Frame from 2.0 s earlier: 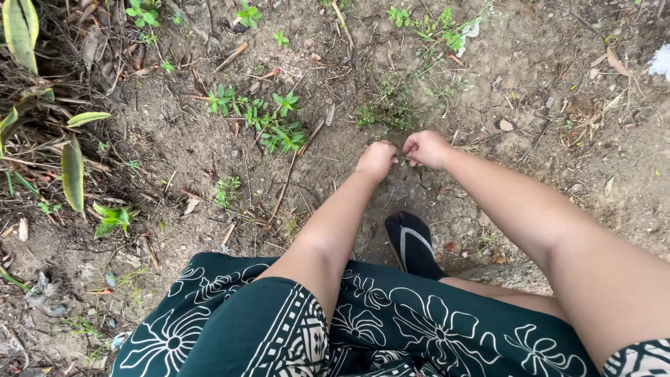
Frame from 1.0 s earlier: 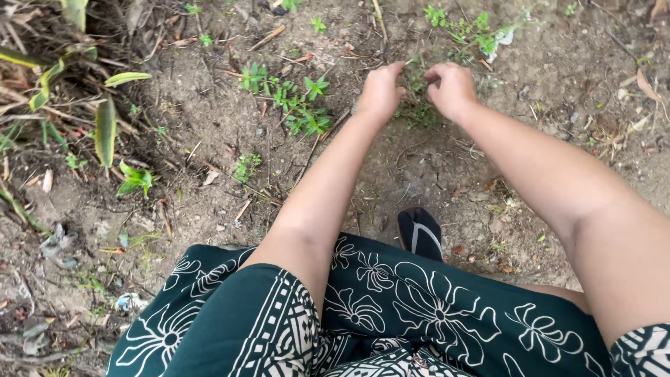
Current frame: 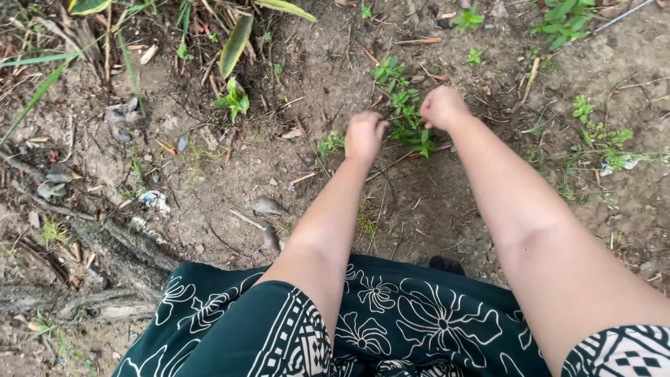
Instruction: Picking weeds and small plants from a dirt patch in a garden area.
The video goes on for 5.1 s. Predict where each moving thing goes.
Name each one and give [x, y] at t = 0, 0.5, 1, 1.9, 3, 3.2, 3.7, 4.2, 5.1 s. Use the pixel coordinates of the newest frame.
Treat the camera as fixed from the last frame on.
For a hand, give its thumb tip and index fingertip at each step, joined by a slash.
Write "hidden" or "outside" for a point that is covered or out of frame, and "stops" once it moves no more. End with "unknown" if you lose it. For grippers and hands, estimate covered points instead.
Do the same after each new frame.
tiny light green sprout: [474, 57] [474, 57] [474, 57] [474, 57] [474, 57] [474, 57] [474, 57] [474, 57] [462, 66]
left hand: [382, 119]/[380, 116] [389, 136]/[384, 132] [379, 137]/[377, 138] [404, 117]/[391, 112] [466, 121]/[462, 123] [476, 119]/[475, 121] [447, 90]/[448, 90] [419, 83]/[409, 66] [433, 99]/[427, 98]
right hand: [424, 112]/[421, 117] [433, 124]/[441, 118] [433, 115]/[431, 114] [421, 99]/[420, 99] [480, 94]/[484, 93] [499, 94]/[504, 94] [524, 122]/[519, 125] [468, 116]/[474, 110] [458, 76]/[466, 58]

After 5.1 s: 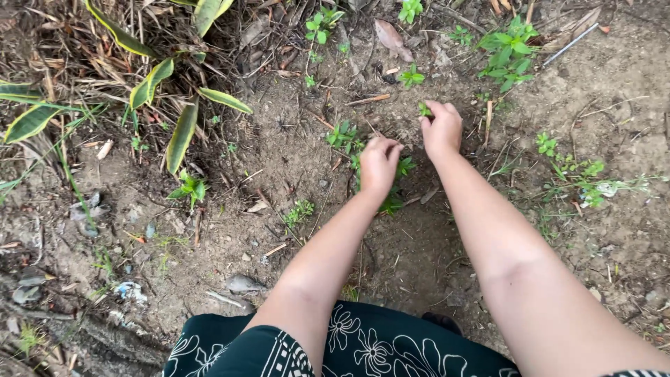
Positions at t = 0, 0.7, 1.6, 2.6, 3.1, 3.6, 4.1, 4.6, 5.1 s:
tiny light green sprout: [424, 109] [421, 112] [381, 128] [382, 144] [365, 148] [330, 167] stops
small-leaved weed tuft: [299, 213] [299, 213] [299, 213] [299, 213] [299, 213] [299, 213] [299, 213] [302, 197] [308, 210]
broad leafy weed clump: [349, 145] [349, 145] [349, 145] [349, 145] [348, 153] [363, 138] stops
left hand: [401, 146]/[395, 145] [385, 155]/[383, 154] [365, 126]/[372, 127] [326, 129]/[328, 125] [345, 148]/[344, 148] [347, 157]/[352, 158] [313, 171]/[310, 172] [313, 180]/[313, 179] [309, 183]/[307, 180]
right hand: [421, 118]/[426, 101] [425, 112]/[422, 109] [380, 125]/[379, 122] [381, 142]/[382, 139] [367, 147]/[370, 141] [349, 158]/[345, 151] [341, 161]/[342, 155] [340, 166]/[341, 160] [339, 167]/[340, 161]

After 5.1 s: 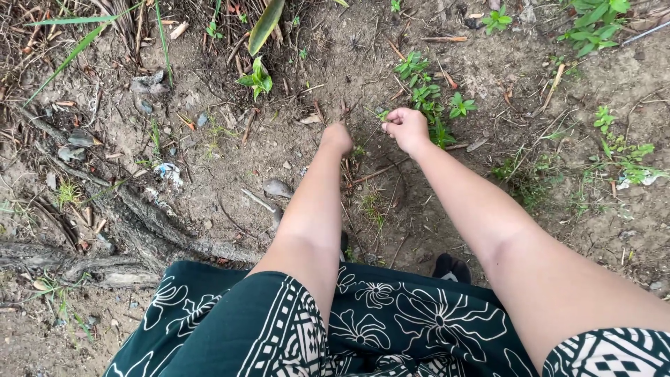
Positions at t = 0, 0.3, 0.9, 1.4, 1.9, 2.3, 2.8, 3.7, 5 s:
small-leaved weed tuft: [357, 152] [339, 131] [346, 138] [340, 143] [333, 131] [346, 136] [343, 132] [358, 136] [391, 124]
left hand: [344, 138]/[342, 135] [335, 123]/[328, 125] [332, 138]/[334, 137] [336, 144]/[328, 144] [328, 129]/[327, 133] [350, 141]/[336, 141] [338, 138]/[332, 130] [356, 143]/[347, 143] [385, 127]/[385, 120]
right hand: [382, 127]/[384, 121] [381, 126]/[383, 120] [378, 129]/[380, 124] [381, 129]/[382, 123] [382, 127]/[384, 121] [379, 129]/[381, 123] [378, 130]/[380, 124] [381, 127]/[383, 122] [386, 113]/[385, 120]

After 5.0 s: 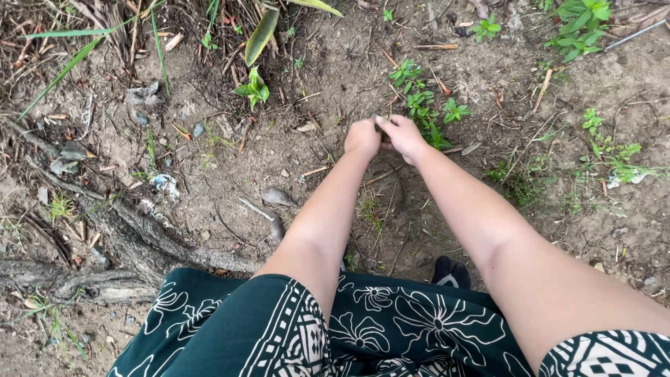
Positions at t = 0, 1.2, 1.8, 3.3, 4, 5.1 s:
green leafy rosette sprig: [455, 111] [455, 111] [455, 111] [497, 133] hidden hidden
left hand: [377, 133]/[376, 125] [424, 83]/[428, 80] [440, 136]/[420, 126] [433, 139]/[408, 139] [409, 122]/[397, 126] [421, 139]/[418, 137]
right hand: [378, 119]/[377, 126] [508, 158]/[523, 147] [467, 133]/[472, 116] [501, 143]/[504, 134] [450, 134]/[443, 131] [418, 125]/[417, 130]

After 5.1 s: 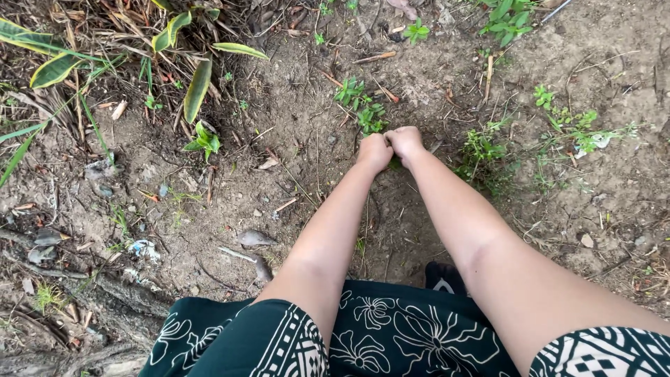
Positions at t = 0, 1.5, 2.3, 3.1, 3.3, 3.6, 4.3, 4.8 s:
broad leafy weed clump: [368, 113] [371, 141] [385, 168] [386, 155] [392, 149] [438, 160] [467, 165] [467, 165]
left hand: [388, 148]/[386, 147] [359, 134]/[357, 134] [374, 144]/[375, 148] [380, 148]/[378, 152] [386, 146]/[385, 149] [404, 147]/[395, 141] [368, 153]/[359, 154] [394, 153]/[389, 153]
right hand: [383, 135]/[384, 140] [394, 145]/[395, 144] [377, 136]/[376, 140] [383, 138]/[381, 141] [389, 137]/[390, 139] [433, 125]/[438, 126] [445, 134]/[445, 126] [384, 137]/[387, 143]

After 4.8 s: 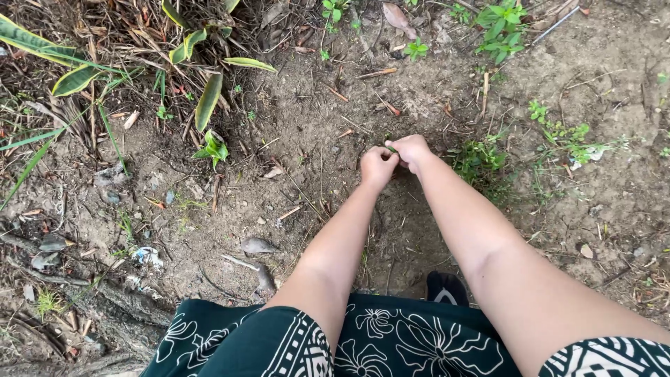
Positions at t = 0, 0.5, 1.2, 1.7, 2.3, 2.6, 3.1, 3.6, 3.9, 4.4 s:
left hand: [397, 156]/[392, 156] [376, 143]/[377, 147] [384, 140]/[382, 131] [380, 142]/[383, 138] [383, 147]/[385, 143] [383, 146]/[384, 143] [365, 139]/[360, 140] [356, 141]/[354, 144] [356, 140]/[355, 143] [361, 141]/[360, 144]
right hand: [386, 141]/[390, 146] [394, 150]/[393, 150] [415, 139]/[411, 135] [411, 152]/[409, 148] [410, 147]/[409, 144] [410, 146]/[407, 142] [378, 149]/[396, 135] [385, 146]/[393, 144] stops

